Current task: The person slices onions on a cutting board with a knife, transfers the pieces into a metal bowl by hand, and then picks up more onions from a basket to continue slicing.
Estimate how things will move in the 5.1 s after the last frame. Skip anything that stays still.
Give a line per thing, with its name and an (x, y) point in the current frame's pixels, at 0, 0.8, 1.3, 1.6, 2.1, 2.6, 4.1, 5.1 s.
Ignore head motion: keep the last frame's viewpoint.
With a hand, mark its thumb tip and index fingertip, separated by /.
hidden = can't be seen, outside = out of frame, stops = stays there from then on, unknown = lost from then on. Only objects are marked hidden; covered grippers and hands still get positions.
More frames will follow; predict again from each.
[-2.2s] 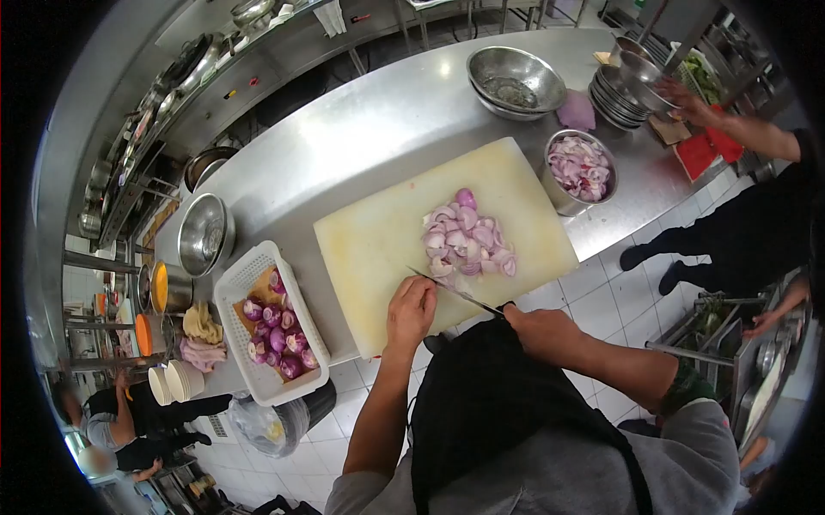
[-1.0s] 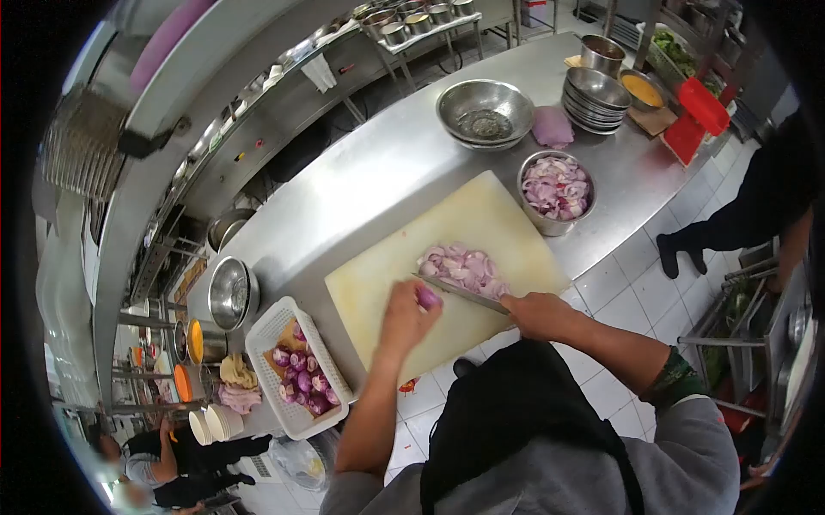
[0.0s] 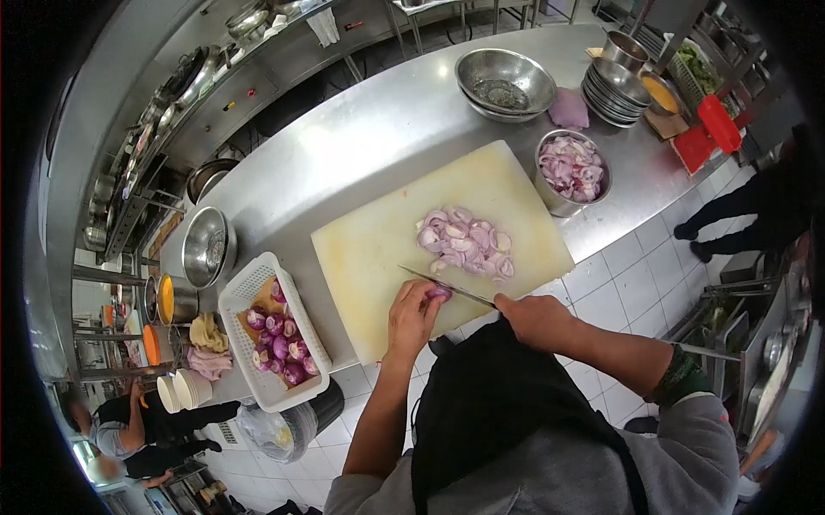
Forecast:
kitchen knife: (459, 291) (464, 281) (464, 293) (457, 287) (457, 295) (451, 294) (486, 230) (439, 281)
left hand: (441, 296)/(434, 289) (436, 294)/(430, 286) (426, 297)/(427, 287) (428, 295)/(428, 287) (425, 295)/(424, 289) (423, 294)/(424, 290) (386, 281)/(380, 268) (261, 333)/(251, 320)
right hand: (519, 319)/(509, 307) (514, 306)/(505, 294) (527, 320)/(517, 308) (517, 313)/(506, 303) (520, 320)/(509, 309) (512, 320)/(501, 308) (530, 263)/(529, 251) (483, 311)/(486, 297)

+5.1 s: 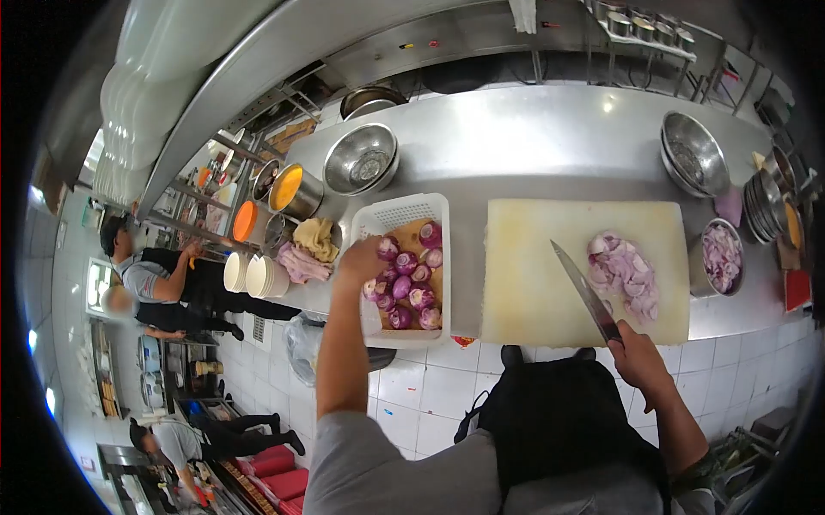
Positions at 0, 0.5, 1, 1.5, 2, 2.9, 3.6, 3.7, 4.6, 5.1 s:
kitchen knife: (590, 300) (589, 310) (611, 309) (589, 315) (614, 314) (610, 323) (602, 314) (604, 317) (600, 327) (606, 309)
dark red onion piece: hidden (364, 283) (577, 298) (578, 297) (586, 305) (585, 307) (589, 308) (589, 309) (585, 308) (575, 310)
left hand: (386, 265)/(380, 247) (383, 283)/(369, 266) (571, 299)/(568, 292) (570, 302)/(570, 296) (588, 312)/(589, 297) (585, 310)/(584, 301) (584, 305)/(585, 300) (583, 305)/(583, 301) (579, 306)/(580, 303) (571, 311)/(571, 305)
right hand: (614, 344)/(620, 333) (616, 348)/(620, 336) (643, 355)/(643, 344) (623, 361)/(620, 350) (644, 360)/(643, 349) (646, 376)/(643, 360) (637, 367)/(632, 347) (639, 372)/(634, 352) (629, 379)/(626, 360) (631, 347)/(631, 338)

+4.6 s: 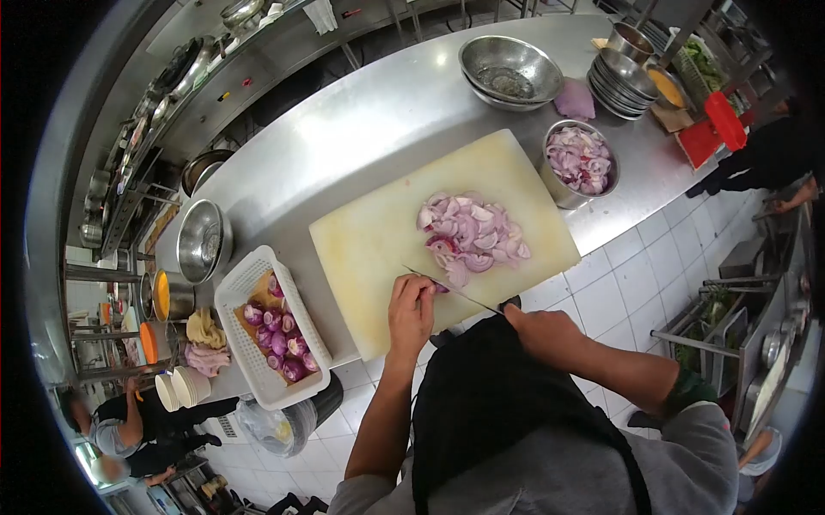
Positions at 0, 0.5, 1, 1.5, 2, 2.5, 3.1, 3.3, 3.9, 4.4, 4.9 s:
kitchen knife: (465, 296) (463, 275) (476, 293) (463, 287) (463, 295) (461, 298) (453, 296) (447, 285) (444, 292) (435, 321) (466, 274)
dark red onion piece: (437, 287) (428, 294) (430, 284) (432, 282) (429, 283) (423, 281) (420, 281) (419, 280) (420, 284) hidden hidden
left hand: (430, 288)/(429, 286) (424, 297)/(420, 292) (434, 289)/(428, 280) (430, 287)/(423, 280) (423, 285)/(420, 281) (418, 285)/(417, 282) (416, 287)/(415, 283) (415, 287)/(414, 283) (416, 287)/(415, 282) (438, 248)/(445, 229) (427, 264)/(429, 245)
right hand: (525, 331)/(513, 314) (511, 300)/(508, 290) (538, 322)/(527, 308) (525, 316)/(513, 302) (525, 322)/(511, 308) (523, 329)/(511, 313) (514, 330)/(502, 311) (510, 322)/(498, 304) (500, 321)/(491, 307) (488, 346)/(477, 329) (511, 300)/(497, 286)

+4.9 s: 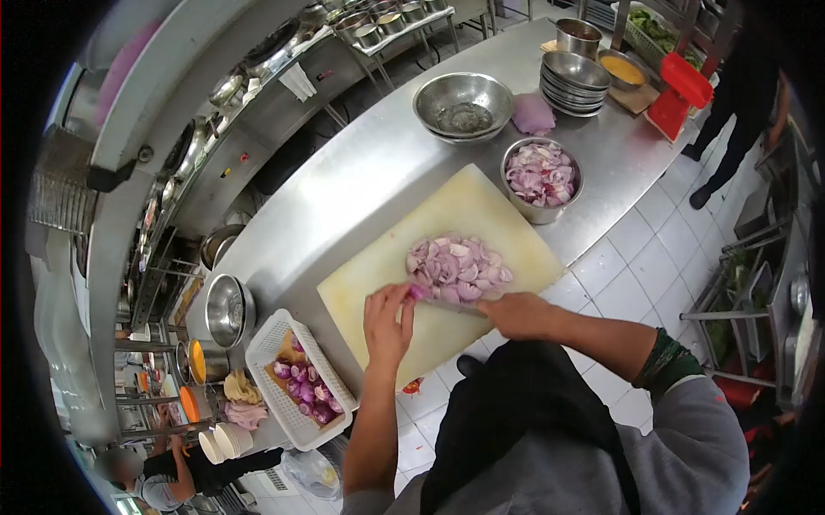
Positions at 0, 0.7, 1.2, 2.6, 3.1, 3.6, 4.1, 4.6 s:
kitchen knife: (454, 306) (456, 321) (451, 325) (453, 321) (447, 324) (448, 327) (442, 326) (449, 332)
red onion half with dark rings: (416, 292) (430, 326) stops
left hand: (414, 305)/(412, 288) (434, 331)/(427, 321) (432, 332)/(425, 324) (419, 338)/(416, 329) stops
right hand: (499, 323)/(485, 312) (519, 338)/(503, 322) (514, 342)/(499, 328) (511, 336)/(501, 325) (510, 337)/(497, 325) (508, 339)/(496, 328) (507, 342)/(491, 329) (511, 349)/(497, 336)

